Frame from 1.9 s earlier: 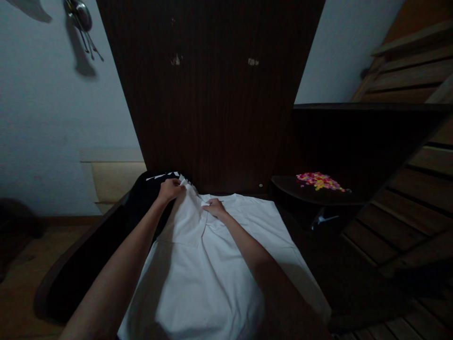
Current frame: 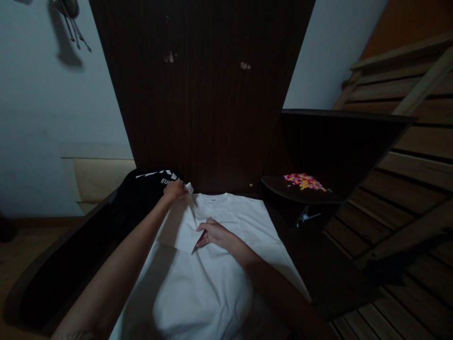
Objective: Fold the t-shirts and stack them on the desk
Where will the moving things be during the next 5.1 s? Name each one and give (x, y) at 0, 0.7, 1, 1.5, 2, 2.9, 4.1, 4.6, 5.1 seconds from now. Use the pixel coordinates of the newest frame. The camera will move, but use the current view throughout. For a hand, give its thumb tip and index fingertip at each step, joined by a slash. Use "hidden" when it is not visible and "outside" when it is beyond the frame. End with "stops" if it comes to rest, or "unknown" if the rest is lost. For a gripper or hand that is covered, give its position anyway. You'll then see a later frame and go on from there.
left hand: (185, 193)/(183, 192) (182, 186)/(179, 190) (182, 188)/(177, 189) (183, 185)/(178, 189) (181, 184)/(177, 186) (175, 180)/(173, 185) (181, 179)/(179, 185) (173, 179)/(172, 183) (174, 180)/(173, 184)
right hand: (196, 232)/(196, 227) (193, 244)/(198, 253) (162, 251)/(157, 237) (151, 242)/(148, 240) (141, 250)/(137, 252) (262, 206)/(260, 206) (249, 193)/(250, 193) (249, 207)/(252, 206) (239, 214)/(238, 212)

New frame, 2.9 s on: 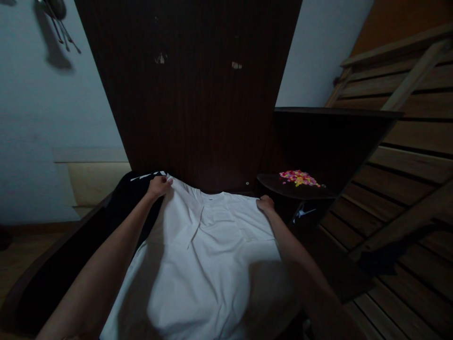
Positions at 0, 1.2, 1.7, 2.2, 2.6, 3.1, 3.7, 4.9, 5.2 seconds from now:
left hand: (171, 181)/(169, 186) (177, 179)/(175, 186) (169, 180)/(168, 184) (170, 181)/(169, 185) (171, 181)/(169, 185) (171, 181)/(169, 185) (171, 181)/(169, 185) (176, 180)/(173, 186) (197, 182)/(195, 187)
right hand: (258, 203)/(257, 204) (246, 192)/(247, 191) (246, 205)/(249, 204) (236, 212)/(235, 210) (235, 215)/(233, 214) (237, 223)/(233, 223) (241, 208)/(242, 209) (248, 198)/(249, 197) (227, 196)/(228, 191)

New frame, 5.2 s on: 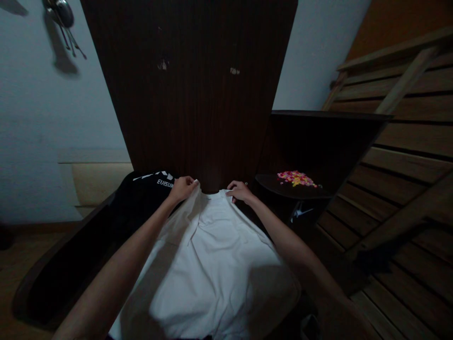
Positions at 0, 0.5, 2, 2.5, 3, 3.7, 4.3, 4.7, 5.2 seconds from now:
white t-shirt: (207, 268) (214, 272) (213, 276) (213, 277) (213, 275) (205, 276) (204, 277) (199, 274) (196, 276)
left hand: (197, 182)/(195, 187) (219, 200)/(219, 201) (211, 204)/(211, 205) (216, 203)/(218, 203) (222, 208)/(220, 201) (241, 238)/(235, 244) (250, 253)/(234, 248) (220, 256)/(217, 249) (193, 254)/(178, 241)
right hand: (226, 196)/(227, 191) (221, 198)/(220, 194) (226, 201)/(227, 202) (218, 203)/(218, 205) (219, 205)/(213, 194) (213, 199)/(213, 197) (215, 194)/(215, 191) stops

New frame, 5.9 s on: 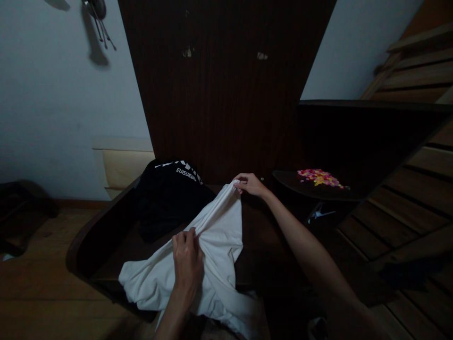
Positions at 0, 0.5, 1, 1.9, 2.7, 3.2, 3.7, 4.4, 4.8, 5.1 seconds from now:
white t-shirt: (206, 260) (190, 238) (208, 218) (209, 231) (205, 233) (203, 227) stops
left hand: (194, 243)/(198, 230) (181, 202)/(181, 201) (198, 185)/(201, 187) (215, 201)/(215, 200) (193, 243)/(189, 241) (174, 210)/(173, 208) (175, 235)/(171, 228) (148, 207)/(155, 200) (156, 224)/(153, 224) (158, 226)/(152, 229)
right hand: (232, 186)/(233, 184) (245, 171)/(247, 170) (260, 172)/(262, 175) (254, 193)/(253, 191) stops

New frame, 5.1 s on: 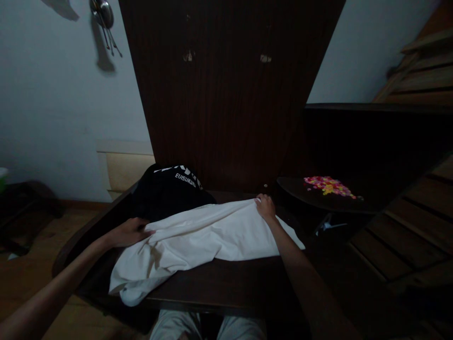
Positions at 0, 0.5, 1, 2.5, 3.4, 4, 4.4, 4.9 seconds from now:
white t-shirt: (202, 236) (202, 230) (207, 235) (207, 231) (215, 225) (215, 225) (213, 225) (208, 221)
left hand: (153, 235)/(147, 238) (152, 204)/(145, 200) unknown

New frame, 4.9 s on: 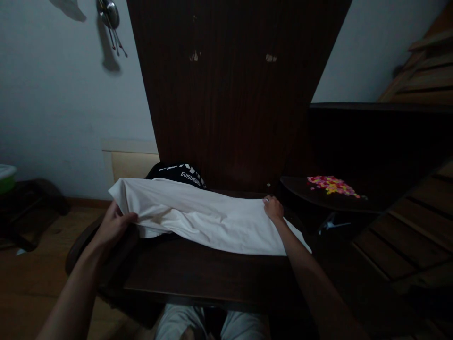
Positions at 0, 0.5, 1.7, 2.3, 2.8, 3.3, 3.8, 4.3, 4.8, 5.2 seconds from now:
white t-shirt: (212, 219) (211, 223) (206, 223) (210, 224) (210, 225) (209, 225) (206, 225) (204, 223) (208, 221) (203, 222)
left hand: (137, 213)/(134, 198) (144, 212)/(135, 207) unknown

